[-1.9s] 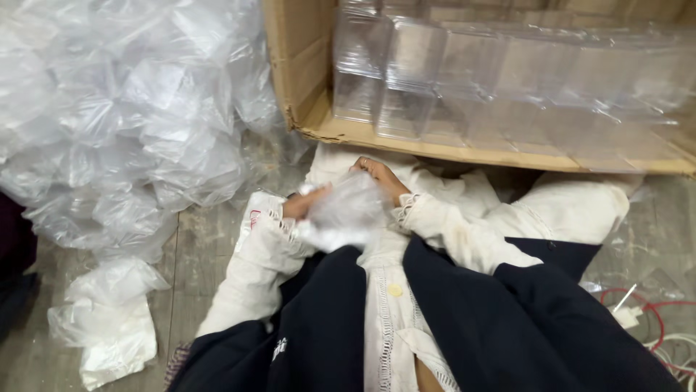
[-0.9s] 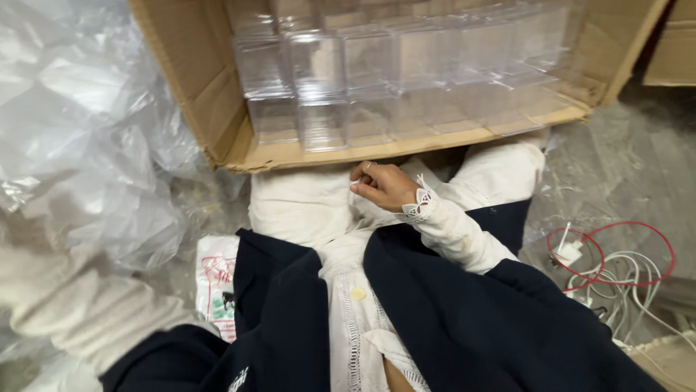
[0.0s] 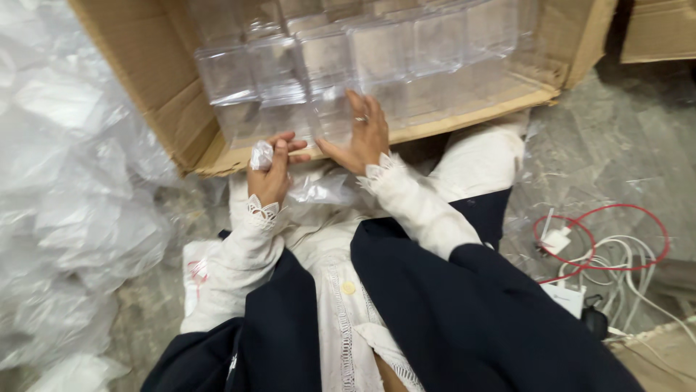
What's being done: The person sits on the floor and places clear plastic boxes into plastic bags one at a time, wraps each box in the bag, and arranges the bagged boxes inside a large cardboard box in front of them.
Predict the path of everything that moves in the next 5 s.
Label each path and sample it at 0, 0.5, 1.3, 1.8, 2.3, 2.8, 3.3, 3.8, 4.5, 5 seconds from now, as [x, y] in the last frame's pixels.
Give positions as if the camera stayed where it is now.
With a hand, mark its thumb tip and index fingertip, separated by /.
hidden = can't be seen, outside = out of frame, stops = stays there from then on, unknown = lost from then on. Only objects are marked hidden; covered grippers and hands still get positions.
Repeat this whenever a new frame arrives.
thin clear plastic bag: [318, 187] [246, 177] [289, 189] [310, 197] [302, 188] [316, 205] [330, 153] [315, 179] [204, 271] hidden
left hand: [281, 142]/[290, 135] [206, 154]/[219, 126] [282, 154]/[294, 164] [304, 164]/[301, 160] [308, 160]/[305, 161] [301, 155]/[306, 169] [314, 129]/[316, 132] [309, 176]/[306, 145] [194, 271]/[181, 284] [238, 50]/[235, 36]
right hand: [323, 143]/[350, 94] [293, 197]/[290, 172] [301, 172]/[299, 151] [328, 160]/[326, 156] [328, 154]/[329, 156] [323, 156]/[324, 165] [380, 114]/[381, 109] [348, 144]/[350, 150] [345, 107]/[353, 97] outside

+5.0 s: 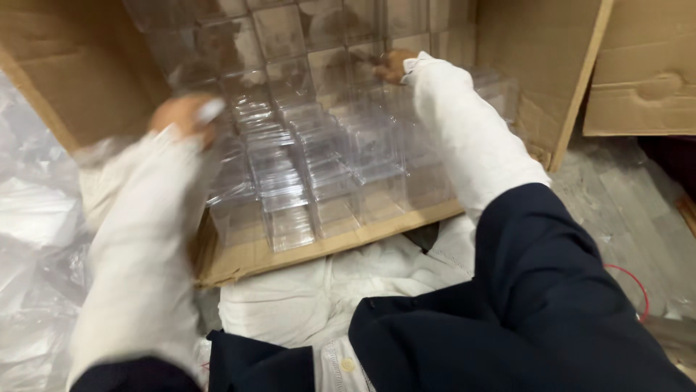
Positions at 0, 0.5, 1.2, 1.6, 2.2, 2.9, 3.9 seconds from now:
thin clear plastic bag: [109, 169] [210, 113] [218, 107] [214, 107] [200, 102] [285, 246] [302, 294]
left hand: [225, 135]/[221, 119] [289, 111]/[285, 108] [293, 119]/[288, 118] [303, 123]/[285, 109] [293, 88]/[288, 70] [239, 231]/[257, 219] [282, 269]/[291, 268]
right hand: [368, 74]/[372, 68] [376, 111]/[391, 99] [329, 91]/[345, 65] [344, 182]/[320, 132] [336, 169]/[317, 124] [295, 251]/[293, 242] [306, 249]/[306, 254]

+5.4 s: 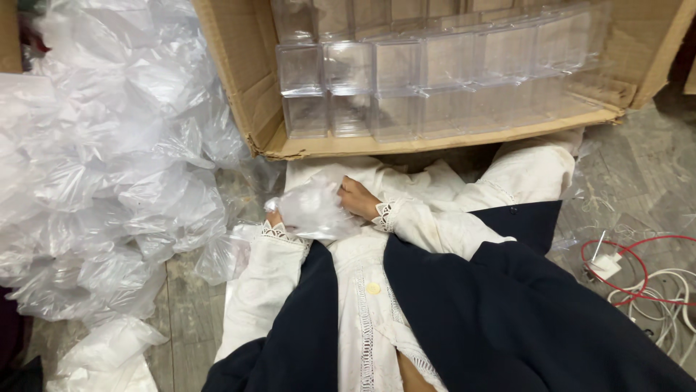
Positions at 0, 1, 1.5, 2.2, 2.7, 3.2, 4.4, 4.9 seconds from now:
thin clear plastic bag: [315, 210] [37, 150] hidden hidden hidden hidden hidden hidden
thin clear plastic bag: hidden hidden [297, 224] [341, 220] [342, 222] [336, 238] [358, 221] [363, 225]
clear plastic box: [300, 69] [302, 70] [301, 160] [333, 169] [340, 167] [351, 206] [362, 162] [373, 165]
left hand: [290, 187]/[303, 191] [38, 129]/[9, 159] [270, 188]/[262, 158] [299, 170]/[314, 140] [349, 193]/[324, 140] [334, 185]/[339, 170] [363, 187]/[339, 136] [371, 191]/[346, 144]
right hand: [336, 193]/[334, 191] [296, 89]/[293, 36] [322, 158]/[323, 129] [344, 181]/[347, 134] [347, 203]/[350, 145] [354, 236]/[348, 175] [375, 192]/[374, 135] [378, 193]/[377, 143]

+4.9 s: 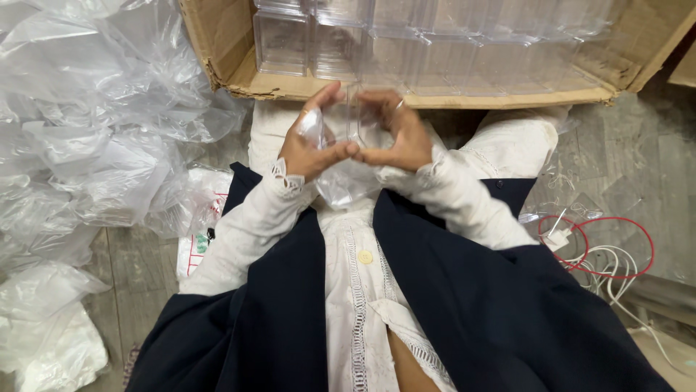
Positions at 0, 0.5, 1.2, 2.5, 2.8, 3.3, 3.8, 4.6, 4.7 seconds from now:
thin clear plastic bag: [339, 183] [335, 142] [330, 118] [345, 159] [330, 176] [360, 98] [288, 171] [81, 130] [78, 134]
clear plastic box: [359, 118] [388, 86] [398, 66] stops
left hand: [352, 147]/[330, 88] [284, 85]/[307, 78] [323, 93]/[321, 92] [340, 116]/[335, 133] [299, 130]/[312, 135] [358, 73]/[349, 75] [276, 153]/[283, 168] [89, 130]/[55, 143] [135, 129]/[131, 126]
right hand: [359, 150]/[365, 92] [353, 134]/[370, 65] [350, 123]/[354, 92] [358, 114]/[354, 127] [389, 129]/[387, 131] [417, 59]/[418, 66] [314, 137]/[316, 142] [307, 151]/[313, 148] [299, 147]/[304, 138]

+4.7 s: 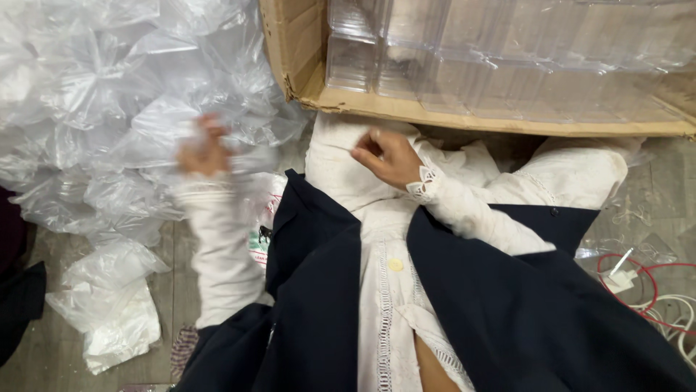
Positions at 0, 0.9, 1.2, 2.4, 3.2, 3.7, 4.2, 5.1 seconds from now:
thin clear plastic bag: [223, 191] [373, 163] [386, 168] [489, 70] [336, 203] [123, 79] hidden hidden
thin clear plastic bag: hidden hidden hidden hidden hidden hidden [319, 160] [388, 169]
left hand: [213, 128]/[208, 125] [376, 126]/[370, 123] [379, 124]/[375, 129] [503, 4]/outside [331, 187]/[339, 190] [137, 98]/[129, 119] [281, 103]/[280, 75] [386, 131]/[385, 144]
right hand: [352, 157]/[357, 149] [397, 129]/[394, 128] [401, 126]/[398, 131] outside/[559, 11] [339, 173]/[339, 170] [429, 91]/[454, 57] [372, 144]/[375, 108] [403, 128]/[397, 138]

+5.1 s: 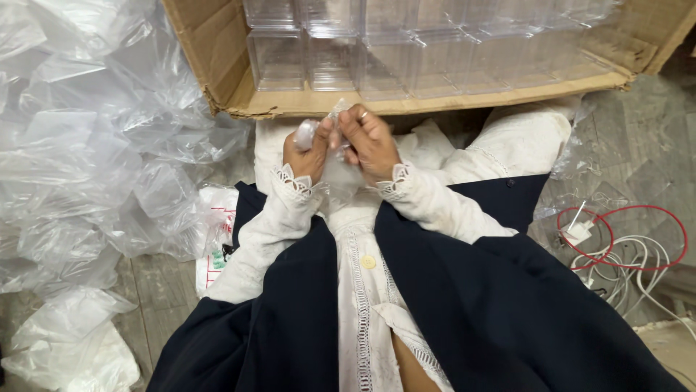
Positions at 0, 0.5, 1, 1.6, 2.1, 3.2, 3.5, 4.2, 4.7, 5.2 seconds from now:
thin clear plastic bag: [339, 163] [363, 81] [379, 45] [378, 36] [378, 48] [310, 106] [325, 97] [212, 151] [183, 133] [197, 82]
clear plastic box lid: hidden hidden hidden hidden hidden hidden hidden [356, 55] [392, 105] [417, 108]
left hand: [330, 125]/[333, 138] [351, 15]/[349, 11] outside outside outside [275, 57]/[275, 40] [293, 45]/[296, 34] [162, 93]/[169, 96] [256, 97]/[247, 93] [288, 42]/[283, 45]
right hand: [346, 120]/[343, 130] [412, 22]/[415, 22] outside outside outside [350, 38]/[344, 43] [353, 30]/[351, 36] [364, 68]/[373, 65] [400, 84]/[418, 65] [401, 112]/[402, 93]

